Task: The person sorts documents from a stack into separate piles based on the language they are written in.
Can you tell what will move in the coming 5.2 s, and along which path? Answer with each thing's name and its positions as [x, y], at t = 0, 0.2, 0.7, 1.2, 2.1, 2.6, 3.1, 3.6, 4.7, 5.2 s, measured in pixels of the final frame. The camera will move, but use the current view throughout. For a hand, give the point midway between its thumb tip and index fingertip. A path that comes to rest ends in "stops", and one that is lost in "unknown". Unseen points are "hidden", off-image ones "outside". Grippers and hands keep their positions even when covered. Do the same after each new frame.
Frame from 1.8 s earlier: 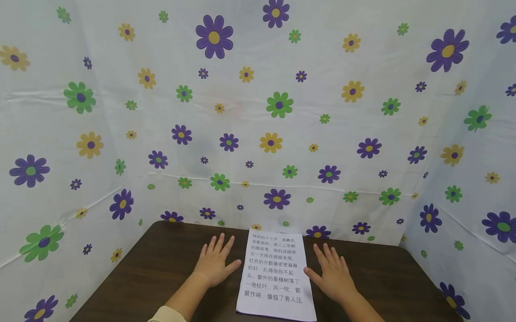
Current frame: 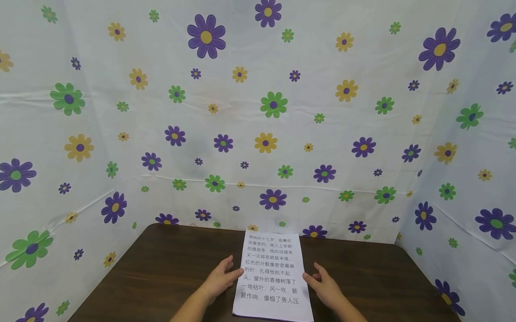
white sheet with large Chinese text: [272, 271] [272, 271] [273, 271] [273, 272] [274, 271] [273, 268] [273, 266] [274, 259] [277, 248] [278, 246]
left hand: [236, 266] [236, 266] [235, 266] [239, 277] [240, 280] [239, 282] [239, 279] [238, 273] [240, 265] [241, 261]
right hand: [309, 272] [309, 275] [308, 278] [308, 284] [306, 288] [305, 288] [307, 284] [308, 280] [314, 267] [316, 264]

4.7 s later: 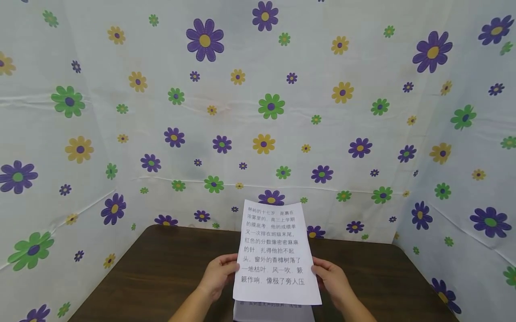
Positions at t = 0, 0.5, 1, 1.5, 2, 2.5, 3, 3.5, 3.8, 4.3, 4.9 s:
white sheet with large Chinese text: [275, 248] [276, 245] [274, 243] [260, 242] [239, 241] [222, 244] [212, 244] [203, 245] [201, 247] [199, 250] [199, 255]
left hand: [239, 264] [240, 260] [238, 259] [222, 257] [199, 256] [182, 258] [170, 257] [161, 258] [158, 259] [157, 262] [158, 266]
right hand: [312, 266] [314, 263] [312, 261] [298, 259] [275, 258] [258, 259] [246, 260] [236, 262] [232, 263] [230, 266] [228, 272]

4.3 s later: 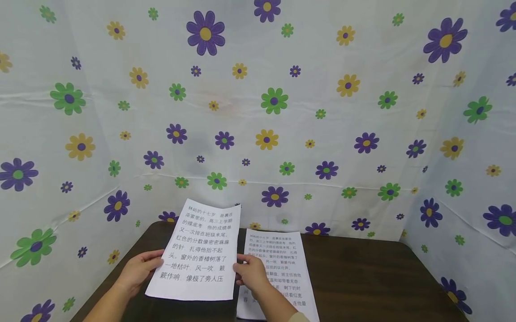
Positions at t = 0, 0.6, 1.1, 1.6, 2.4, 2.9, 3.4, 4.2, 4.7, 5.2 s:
white sheet with large Chinese text: [202, 248] [202, 252] [204, 257] [204, 262] stops
left hand: [161, 259] [161, 263] [163, 266] [165, 273] [165, 272] [163, 270] [161, 260] [191, 250] [210, 252] [222, 251]
right hand: [233, 264] [231, 270] [233, 275] [233, 280] [231, 281] [227, 280] [231, 273] [250, 261] [264, 258] [278, 256]

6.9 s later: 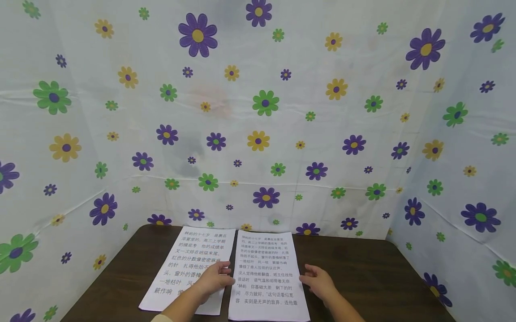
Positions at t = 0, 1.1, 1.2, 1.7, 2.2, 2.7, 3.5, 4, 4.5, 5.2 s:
white sheet with small dense Chinese text: [268, 272] [271, 273] [271, 273] [271, 272] [270, 267] [271, 260] [271, 253] [269, 246] [263, 243] [246, 239]
left hand: [230, 276] [237, 278] [238, 279] [237, 278] [236, 276] [235, 272] [236, 263] [231, 256] [226, 252] [204, 249]
right hand: [303, 275] [303, 278] [303, 280] [303, 282] [303, 283] [302, 276] [305, 261] [305, 253] [301, 249] [282, 246]

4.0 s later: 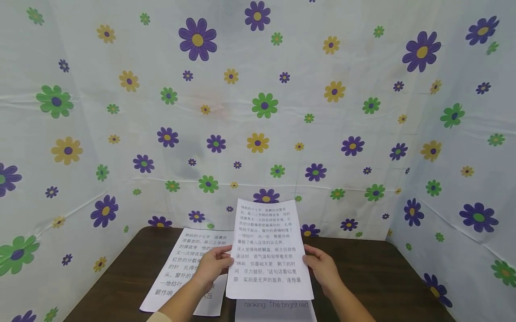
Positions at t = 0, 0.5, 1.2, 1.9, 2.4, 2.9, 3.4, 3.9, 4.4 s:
white sheet with small dense Chinese text: [268, 247] [263, 243] [246, 239] [230, 239] [219, 239] [207, 242] [200, 245] [196, 251] [196, 255]
left hand: [231, 257] [226, 253] [205, 249] [190, 250] [178, 250] [166, 251] [156, 254] [153, 259] [154, 263]
right hand: [305, 254] [300, 250] [281, 247] [268, 246] [256, 247] [244, 249] [235, 253] [231, 258] [231, 262]

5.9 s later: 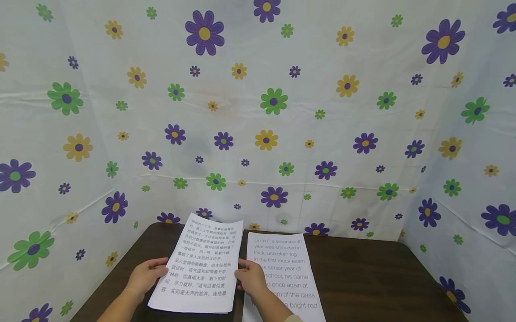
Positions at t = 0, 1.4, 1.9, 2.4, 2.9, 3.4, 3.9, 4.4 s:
left hand: [163, 268] [165, 272] [167, 270] [164, 263] [179, 254] [198, 254] [212, 257] [226, 263]
right hand: [236, 269] [234, 276] [232, 273] [234, 269] [245, 261] [262, 259] [276, 259] [293, 262]

